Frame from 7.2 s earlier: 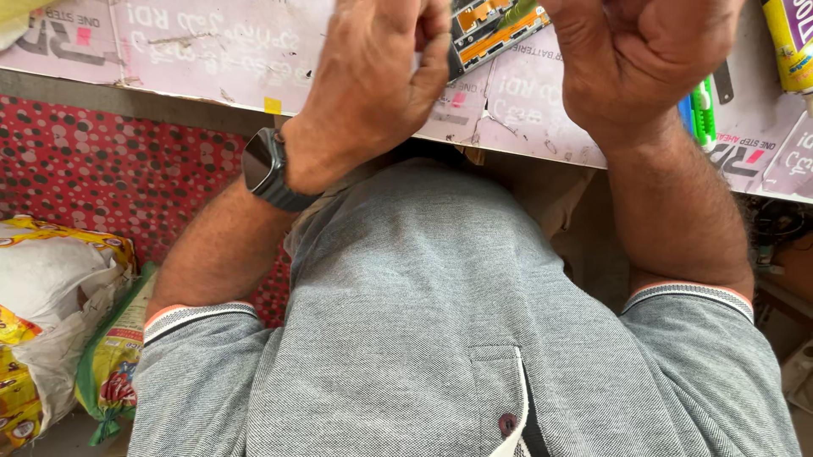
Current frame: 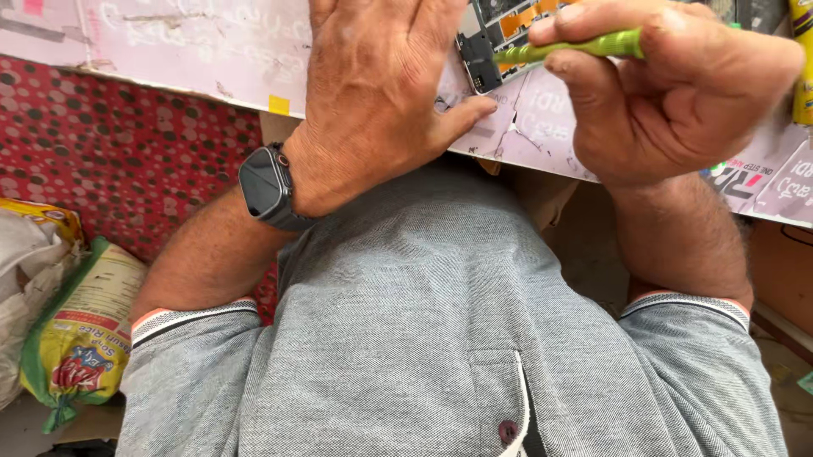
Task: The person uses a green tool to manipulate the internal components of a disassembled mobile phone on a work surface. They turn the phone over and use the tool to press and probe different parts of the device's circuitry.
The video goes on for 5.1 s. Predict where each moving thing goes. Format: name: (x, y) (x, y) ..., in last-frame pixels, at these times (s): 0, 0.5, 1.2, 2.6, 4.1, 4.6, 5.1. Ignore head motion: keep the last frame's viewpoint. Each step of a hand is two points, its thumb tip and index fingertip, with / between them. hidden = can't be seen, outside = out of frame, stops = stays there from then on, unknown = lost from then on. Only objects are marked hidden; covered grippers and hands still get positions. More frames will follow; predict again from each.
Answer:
green precision screwdriver: (578, 48) (570, 48) (524, 84) (514, 57) (527, 63) (520, 62) (516, 68)
disassembled phone body: (514, 28) (519, 26) (520, 33) (508, 32) (510, 34) outside outside
left hand: (465, 108)/outside (471, 104)/outside (476, 107)/outside (477, 101)/outside (482, 101)/outside (487, 107)/outside (485, 110)/outside
right hand: (565, 71)/(664, 19) (549, 64)/(652, 8) (514, 121)/(571, 87) (543, 58)/(548, 36) (532, 83)/(574, 46) (523, 60)/(549, 33) (508, 79)/(530, 43)

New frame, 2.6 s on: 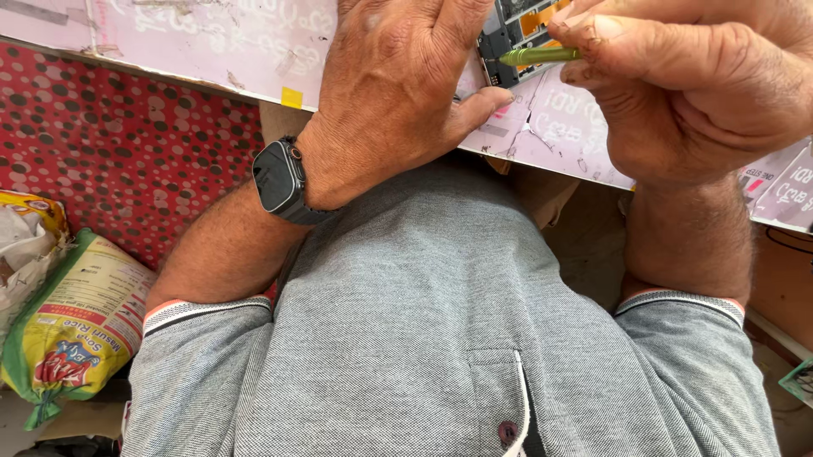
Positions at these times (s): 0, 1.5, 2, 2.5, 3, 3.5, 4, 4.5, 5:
green precision screwdriver: (546, 56) (560, 62) (553, 61) (546, 67) (542, 43) (542, 27) (550, 18) (557, 13) (561, 7)
disassembled phone body: (531, 28) (533, 30) outside outside outside (518, 1) (520, 8) stops
left hand: (493, 99)/outside (498, 99)/outside (504, 105)/outside (502, 108)/outside (501, 87)/outside (490, 71)/outside stops
right hand: (576, 58)/(585, 35) (563, 83)/(613, 46) (555, 59)/(589, 32) (535, 78)/(566, 42) (558, 36)/(587, 12) (561, 27)/(580, 4) (542, 41)/(575, 11) (558, 15)/outside (552, 24)/outside

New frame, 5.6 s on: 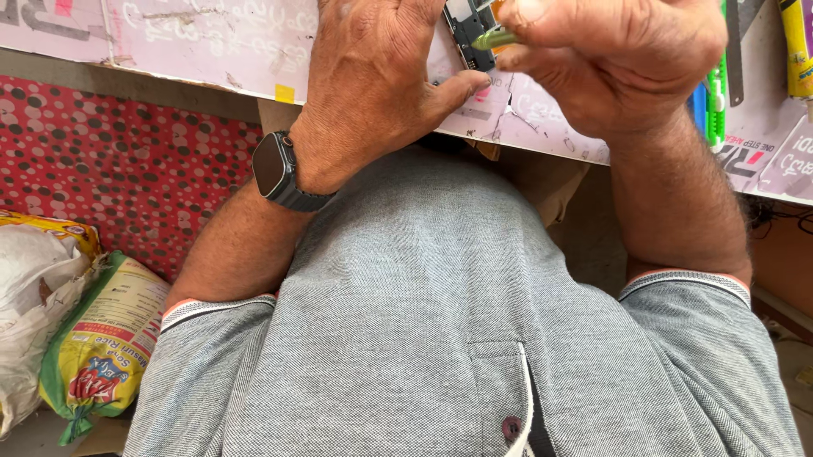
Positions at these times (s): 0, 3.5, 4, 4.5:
disassembled phone body: (485, 23) (502, 21) (517, 19) outside
left hand: (471, 79)/outside (472, 85)/outside (458, 76)/(455, 8) (446, 6)/outside

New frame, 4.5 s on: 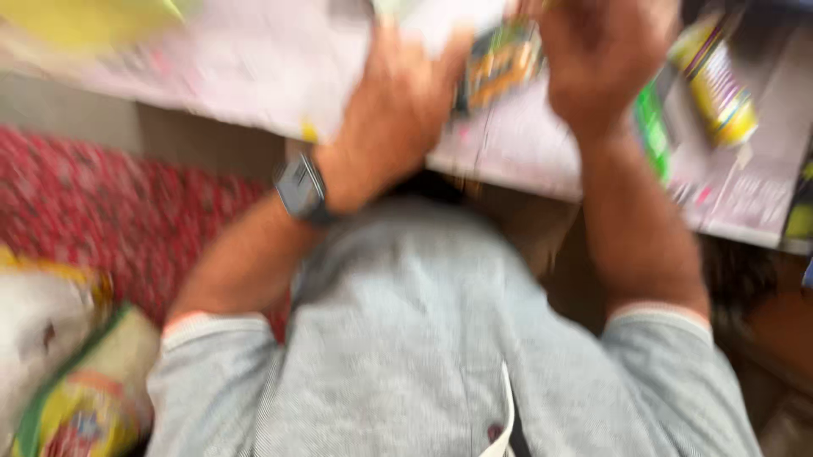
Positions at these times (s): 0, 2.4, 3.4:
disassembled phone body: (502, 61) (491, 67) (487, 76)
left hand: (444, 79)/(466, 28) (459, 124)/(417, 27) (466, 129)/(444, 28)

